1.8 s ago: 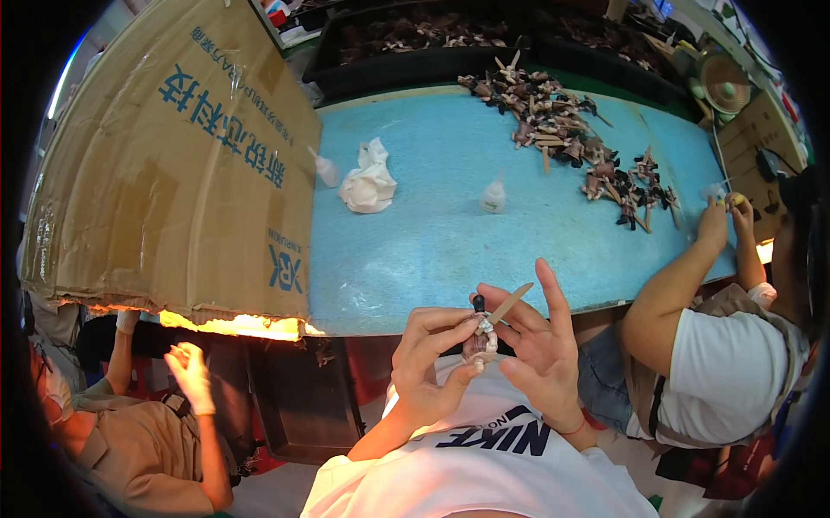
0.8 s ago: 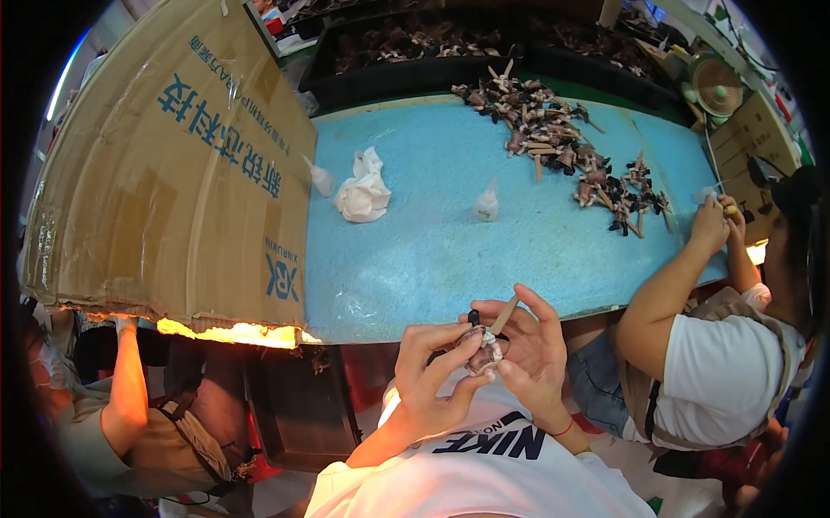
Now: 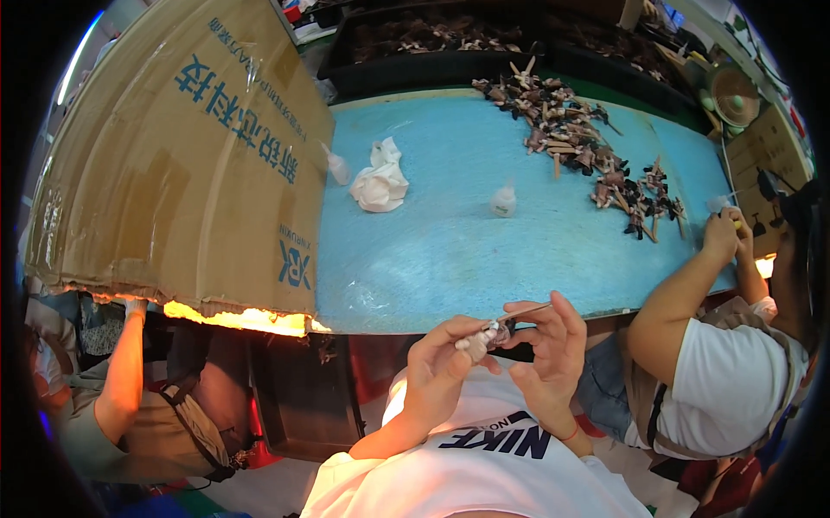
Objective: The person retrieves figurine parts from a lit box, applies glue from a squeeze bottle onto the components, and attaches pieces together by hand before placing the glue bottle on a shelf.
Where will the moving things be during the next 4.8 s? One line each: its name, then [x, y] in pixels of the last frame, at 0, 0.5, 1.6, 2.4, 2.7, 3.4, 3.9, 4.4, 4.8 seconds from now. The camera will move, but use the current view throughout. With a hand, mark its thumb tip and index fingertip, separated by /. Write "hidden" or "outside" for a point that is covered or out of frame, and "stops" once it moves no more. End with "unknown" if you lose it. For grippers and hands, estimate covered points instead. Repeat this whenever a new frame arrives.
brown and black figurine body with tan blade: [488, 338] [489, 343] [500, 350] [495, 365] [496, 365] [493, 364] [493, 361] stops
left hand: [466, 365]/[483, 327] [444, 328]/[493, 329] [461, 332]/[507, 335] [466, 343]/[502, 356] [467, 340]/[501, 358] [463, 346]/[502, 357] [449, 345]/[497, 357] [457, 354]/[499, 353] [463, 352]/[502, 354]
right hand: [501, 373]/[551, 294] [504, 367]/[525, 333] [512, 371]/[550, 333] [499, 390]/[530, 348] [502, 385]/[527, 347] [502, 386]/[528, 350] stops

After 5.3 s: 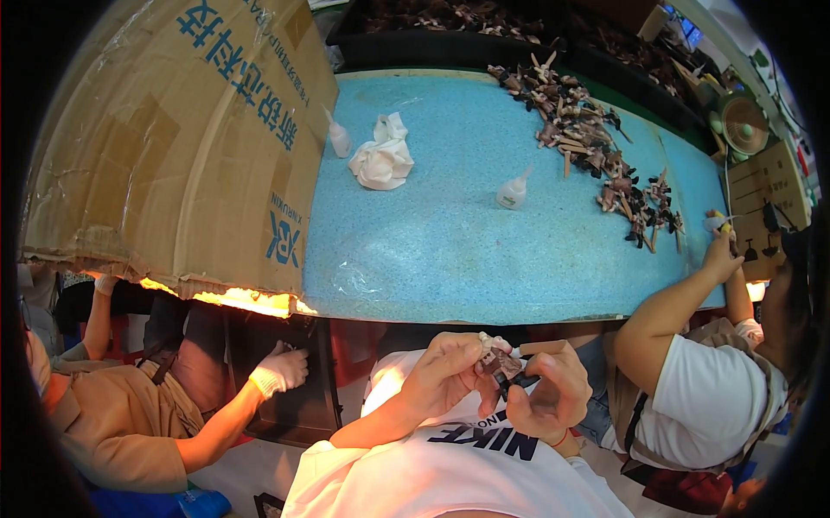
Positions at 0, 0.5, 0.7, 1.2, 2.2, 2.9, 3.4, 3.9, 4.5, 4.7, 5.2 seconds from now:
brown and black figurine body with tan blade: [503, 361] [508, 357] [503, 349] [501, 344] [491, 345] [487, 331] [475, 147] hidden hidden hidden hidden
white squeeze glue bottle with green label: [512, 193] [512, 193] [512, 193] [512, 193] [512, 193] [512, 193] [512, 193] [512, 193] [512, 193] [497, 232] [471, 206]
left hand: [462, 347]/[504, 350] [476, 360]/[513, 349] [490, 366]/[512, 334] [497, 364]/[499, 324] [491, 381]/[492, 326] [441, 335]/[491, 340] [402, 291]/[430, 275] [421, 294]/[441, 276] [392, 291]/[408, 267] [389, 301]/[404, 277] [428, 357]/[440, 343]
right hand: [505, 385]/[537, 360] [520, 372]/[552, 346] [517, 370]/[578, 333] [502, 370]/[564, 291] [501, 380]/[571, 305] [496, 350]/[515, 320] [478, 139]/[486, 147] [535, 120]/[540, 91] [538, 235]/[528, 209] [514, 244]/[493, 220] [478, 217]/[479, 191]

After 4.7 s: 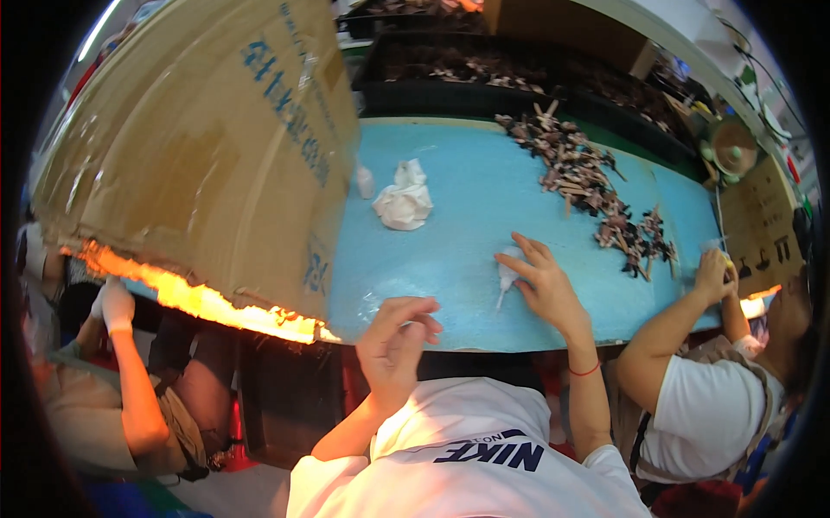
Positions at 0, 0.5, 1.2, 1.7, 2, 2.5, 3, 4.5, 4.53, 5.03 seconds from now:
white squeeze glue bottle with green label: [508, 268] [481, 246] [530, 216] [566, 194] [577, 186] [646, 142] [694, 119] [690, 96] [676, 99] [479, 227]
left hand: [417, 326]/[430, 305] [447, 380]/[458, 366] [472, 394]/[489, 381] [467, 393]/[481, 376] [464, 392]/[478, 377] [462, 391]/[473, 375] [455, 392]/[470, 374] [455, 391]/[461, 379] [456, 390]/[462, 378] [446, 390]/[460, 374]
right hand: [521, 279]/[503, 258] [489, 255]/[490, 233] [577, 201]/[529, 189] [611, 167]/[552, 167] [612, 146]/[557, 163] [684, 107]/[598, 113] [730, 87]/[623, 74] [730, 68]/[639, 22] [707, 76]/[625, 37] [482, 239]/[477, 212]

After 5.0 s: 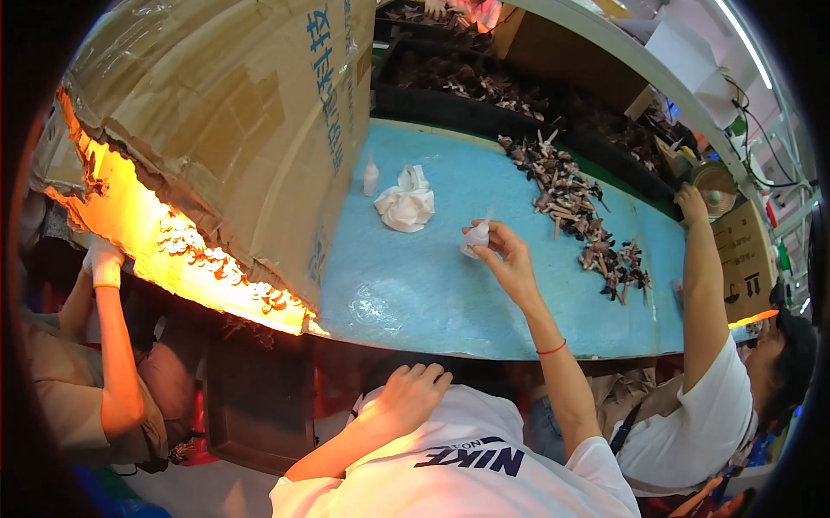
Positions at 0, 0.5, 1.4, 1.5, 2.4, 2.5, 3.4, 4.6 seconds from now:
left hand: [428, 395]/[442, 379] [390, 388]/[393, 387] [268, 186]/[268, 195] [268, 185]/[268, 192] [249, 202]/[247, 201] [241, 228]/[234, 221] [412, 314]/[423, 300] [507, 336]/[503, 324]
right hand: [475, 250]/[474, 225] [501, 264]/[506, 234] [501, 329]/[482, 323] [501, 329]/[483, 323] [497, 338]/[476, 331] [503, 338]/[483, 329] [589, 297]/[589, 288] [531, 319]/[525, 292]

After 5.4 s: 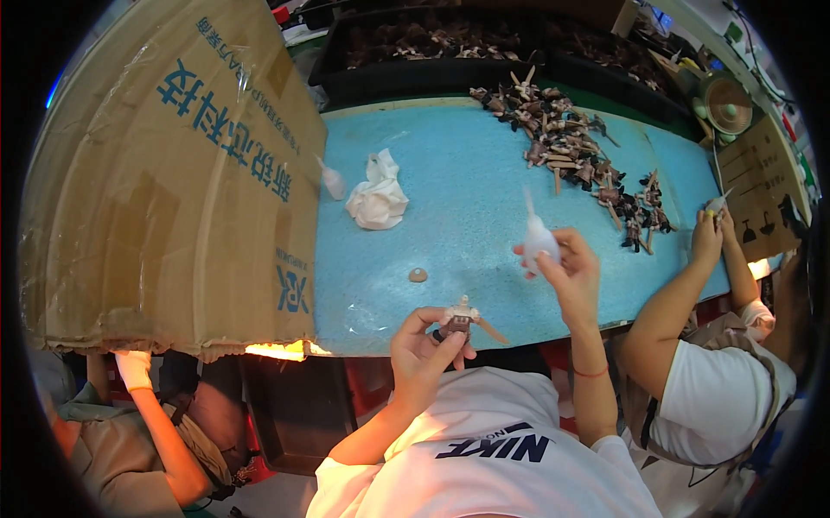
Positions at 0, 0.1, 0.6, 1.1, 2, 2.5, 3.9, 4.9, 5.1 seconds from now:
white squeeze glue bottle with green label: [539, 245] [570, 268] [612, 360] [595, 368] [581, 362] [591, 355] [605, 316] [590, 372] [585, 373]
brown and black figurine body with tan blade: [458, 324] [466, 322] [473, 322] [472, 329] [477, 331] [475, 333] [466, 331] [466, 337] [467, 338]
left hand: [456, 337]/[451, 322] [467, 337]/[458, 321] [475, 334]/[460, 322] [476, 340]/[461, 328] [479, 343]/[463, 329] [475, 344]/[462, 334] [473, 342]/[455, 330] [468, 347]/[454, 339] [470, 348]/[456, 340]
right hand: [536, 259]/[537, 245] [564, 281]/[565, 268] [598, 381]/[620, 350] [580, 387]/[606, 351] [564, 383]/[590, 348] [578, 378]/[605, 339] [614, 323]/[592, 301] [560, 395]/[588, 354] [555, 399]/[584, 355]

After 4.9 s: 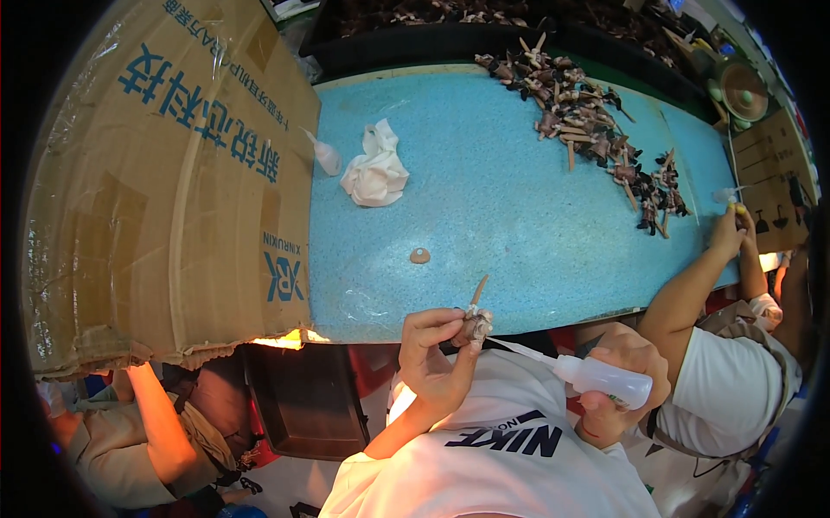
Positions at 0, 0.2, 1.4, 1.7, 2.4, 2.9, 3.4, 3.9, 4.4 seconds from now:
white squeeze glue bottle with green label: [608, 381] [604, 382] [602, 383] [617, 378] [598, 388] [598, 391] [598, 387] [594, 395] [595, 400]
right hand: [573, 401]/[604, 355] [567, 405]/[601, 356] [565, 401]/[593, 359] [598, 410]/[615, 353] [558, 407]/[595, 365] [554, 412]/[594, 373] [554, 410]/[593, 370] [552, 412]/[588, 375] [548, 417]/[586, 383]

